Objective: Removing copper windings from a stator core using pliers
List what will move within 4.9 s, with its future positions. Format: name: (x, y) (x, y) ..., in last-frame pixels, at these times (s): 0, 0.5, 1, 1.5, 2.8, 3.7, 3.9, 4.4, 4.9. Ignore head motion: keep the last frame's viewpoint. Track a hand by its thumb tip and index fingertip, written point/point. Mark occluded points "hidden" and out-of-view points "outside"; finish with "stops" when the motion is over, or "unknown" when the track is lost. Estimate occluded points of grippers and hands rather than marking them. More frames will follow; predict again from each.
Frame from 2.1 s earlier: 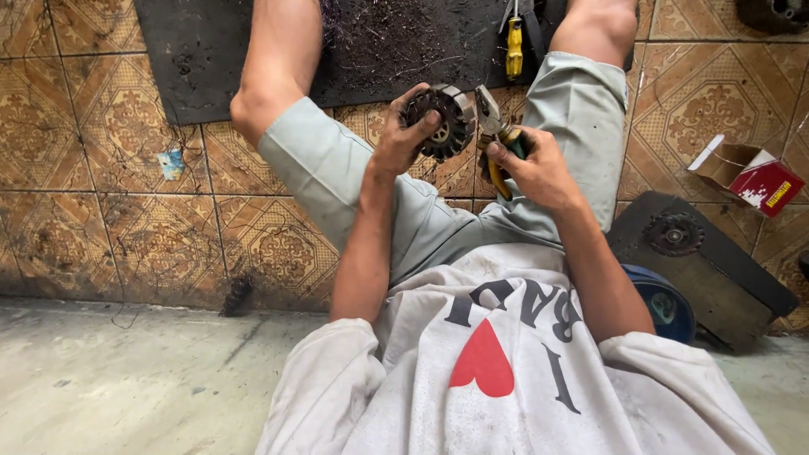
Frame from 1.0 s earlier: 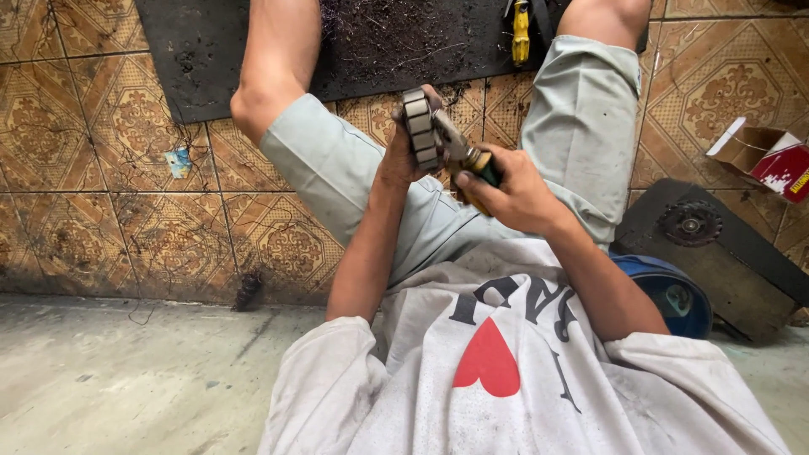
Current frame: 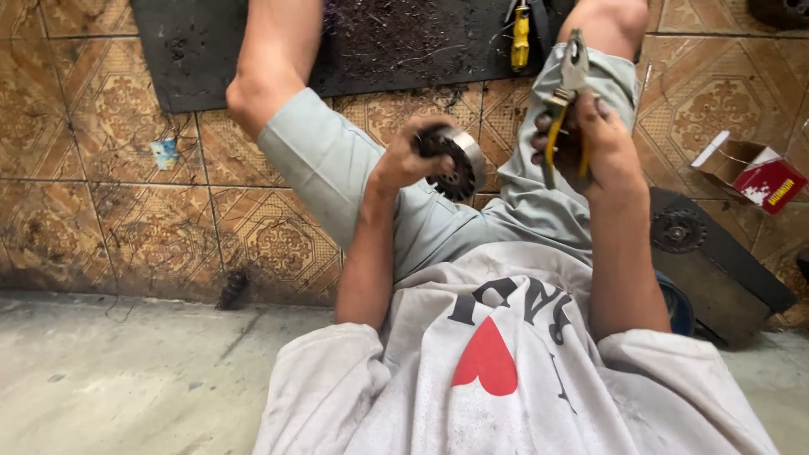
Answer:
round slotted metal stator core: (450, 162) (444, 124) (452, 126) (451, 126) (405, 94) (425, 97) (426, 97) (419, 99) (445, 135)
pliers with yellow and green handles: (568, 104) (511, 132) (501, 127) (500, 128) (544, 117) (478, 131) (481, 131) (483, 122) (515, 99)
left hand: (465, 171)/(464, 141) (463, 119)/(438, 116) (469, 125)/(447, 119) (466, 124)/(448, 116) (396, 79)/(370, 82) (442, 97)/(413, 97) (442, 97)/(418, 99) (409, 91)/(383, 79) (448, 130)/(454, 123)
right hand: (584, 92)/(562, 114) (502, 160)/(518, 156) (498, 150)/(517, 140) (494, 152)/(512, 147) (536, 129)/(525, 126) (465, 142)/(481, 155) (467, 144)/(479, 157) (484, 126)/(485, 135) (511, 100)/(511, 108)

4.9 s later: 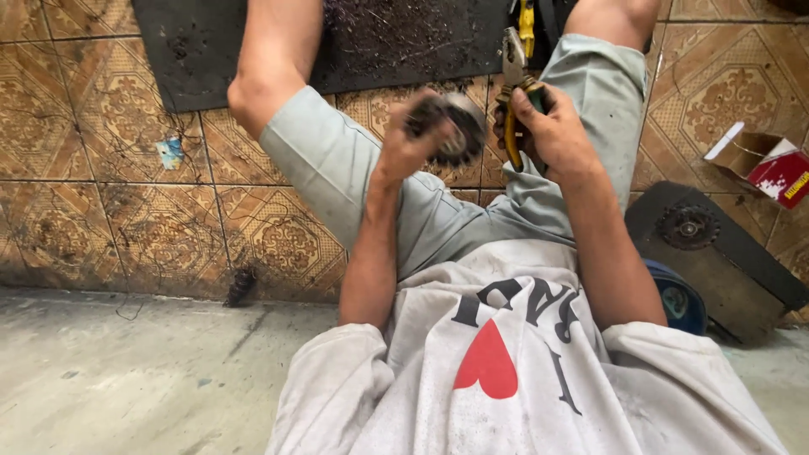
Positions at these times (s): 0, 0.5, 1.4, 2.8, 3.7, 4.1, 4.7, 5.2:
round slotted metal stator core: (446, 129) (393, 81) (460, 148) (407, 99) (423, 104) (455, 169) (417, 103) (432, 101)
pliers with yellow and green handles: (518, 91) (567, 68) (499, 100) (521, 128) (494, 135) (510, 113) (546, 115) (495, 121)
left hand: (449, 124)/(455, 117) (381, 69)/(385, 62) (480, 143)/(472, 128) (407, 91)/(403, 96) (428, 90)/(424, 97) (473, 158)/(459, 153) (421, 82)/(420, 107) (437, 97)/(419, 109)
right hand: (515, 91)/(514, 100) (557, 81)/(554, 85) (489, 122)/(501, 125) (511, 140)/(515, 149) (489, 139)/(495, 151) (508, 115)/(515, 126) (531, 127)/(544, 134) (479, 144)/(499, 142)

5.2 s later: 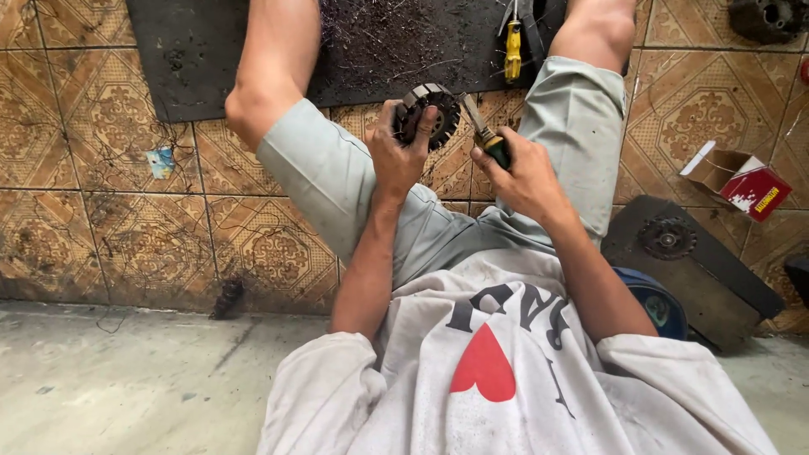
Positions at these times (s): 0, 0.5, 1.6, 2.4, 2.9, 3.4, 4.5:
round slotted metal stator core: (427, 116) (419, 130) (433, 134) (422, 127) (431, 134) (437, 145) (426, 119)
pliers with yellow and green handles: (487, 136) (519, 118) (492, 148) (502, 160) (493, 155) (491, 159) (545, 156)
left hand: (432, 113)/(415, 124) (426, 120)/(421, 113) (445, 123)/(444, 134) (410, 118)/(401, 101) (417, 124)/(411, 103) (443, 137)/(440, 130) (423, 104)/(402, 96)
right hand: (472, 158)/(490, 156) (502, 125)/(508, 142) (472, 167)/(484, 169) (492, 173)/(499, 177) (478, 170)/(501, 175) (477, 179)/(498, 150) (524, 169)/(530, 165)

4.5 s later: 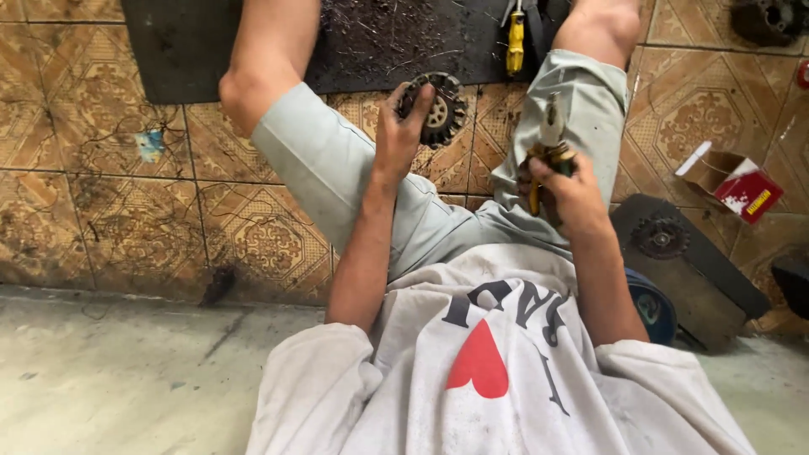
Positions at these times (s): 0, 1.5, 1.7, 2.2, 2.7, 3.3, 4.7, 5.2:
round slotted metal stator core: (432, 109) (410, 90) (424, 99) (434, 106) (420, 113) (426, 106) (442, 129) (425, 104)
pliers with yellow and green handles: (551, 152) (516, 130) (490, 131) (488, 130) (534, 108) (482, 134) (506, 122) (531, 152)
left hand: (432, 93)/(408, 84) (408, 90)/(389, 76) (427, 99)/(413, 103) (445, 111)/(419, 100) (414, 101)/(385, 86) (428, 99)/(420, 100) (439, 119)/(442, 112) (422, 84)/(401, 91)
right hand: (529, 164)/(535, 161) (506, 150)/(513, 146) (480, 149)/(492, 149) (475, 147)/(482, 143) (518, 116)/(524, 125) (473, 149)/(478, 148) (487, 144)/(490, 153) (518, 165)/(520, 163)

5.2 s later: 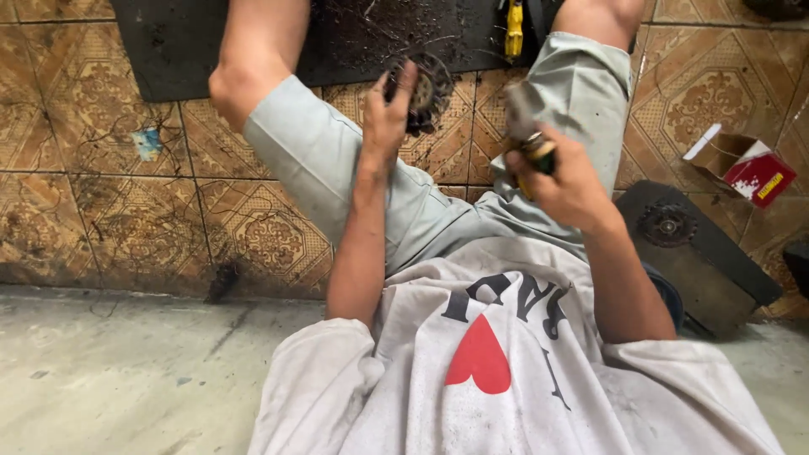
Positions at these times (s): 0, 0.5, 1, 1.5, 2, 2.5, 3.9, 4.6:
round slotted metal stator core: (418, 92) (373, 78) (335, 94) (412, 88) (422, 95) (418, 94) (459, 119) (441, 113)
pliers with yellow and green handles: (528, 139) (574, 185) (723, 196) (478, 127) (496, 104) (481, 126) (536, 130) (573, 114)
left hand: (413, 71)/(394, 79) (361, 74)/(340, 81) (313, 86)/(327, 97) (408, 72)/(408, 101) (423, 85)/(410, 89) (406, 91)/(411, 76) (472, 115)/(453, 116) (421, 101)/(419, 77)
right hand: (515, 153)/(517, 152) (561, 207)/(550, 168) (686, 217)/(685, 185) (469, 154)/(474, 116) (473, 131)/(485, 104) (467, 150)/(475, 109) (508, 153)/(511, 136) (567, 128)/(558, 118)

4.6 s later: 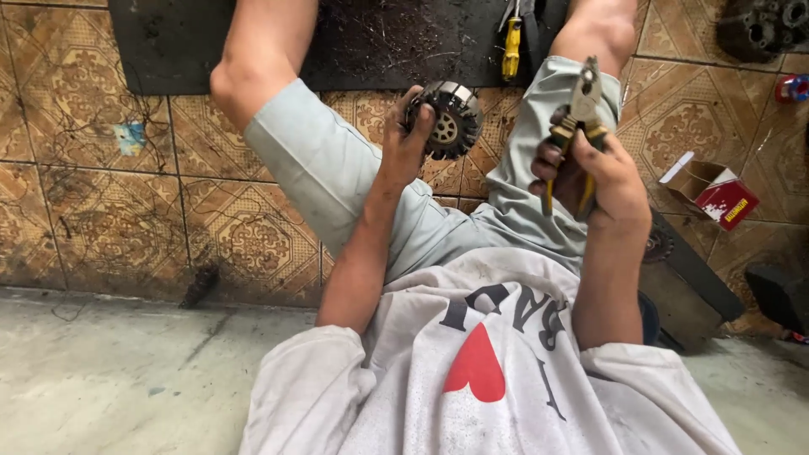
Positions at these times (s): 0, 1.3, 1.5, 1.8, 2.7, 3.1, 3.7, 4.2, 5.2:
round slotted metal stator core: (444, 120) (420, 93) (423, 118) (424, 120) (447, 116) (438, 113) (446, 127) (436, 113) (459, 150)
pliers with yellow and green handles: (578, 128) (643, 149) (722, 113) (684, 93) (735, 131) (508, 153) (498, 131) (502, 149) (560, 129)
left hand: (426, 107)/(422, 84) (411, 76)/(419, 80) (403, 98)/(411, 81) (409, 107)/(426, 99) (453, 125)/(437, 111) (446, 119)/(430, 107) (465, 133)/(442, 122) (440, 107)/(426, 110) (473, 159)/(456, 151)
right hand: (573, 140)/(562, 131) (618, 176)/(619, 135) (706, 129)/(710, 103) (685, 108)/(664, 96) (740, 132)/(714, 112) (502, 168)/(504, 130) (490, 159)/(492, 112) (495, 165)/(498, 134) (554, 136)/(548, 128)

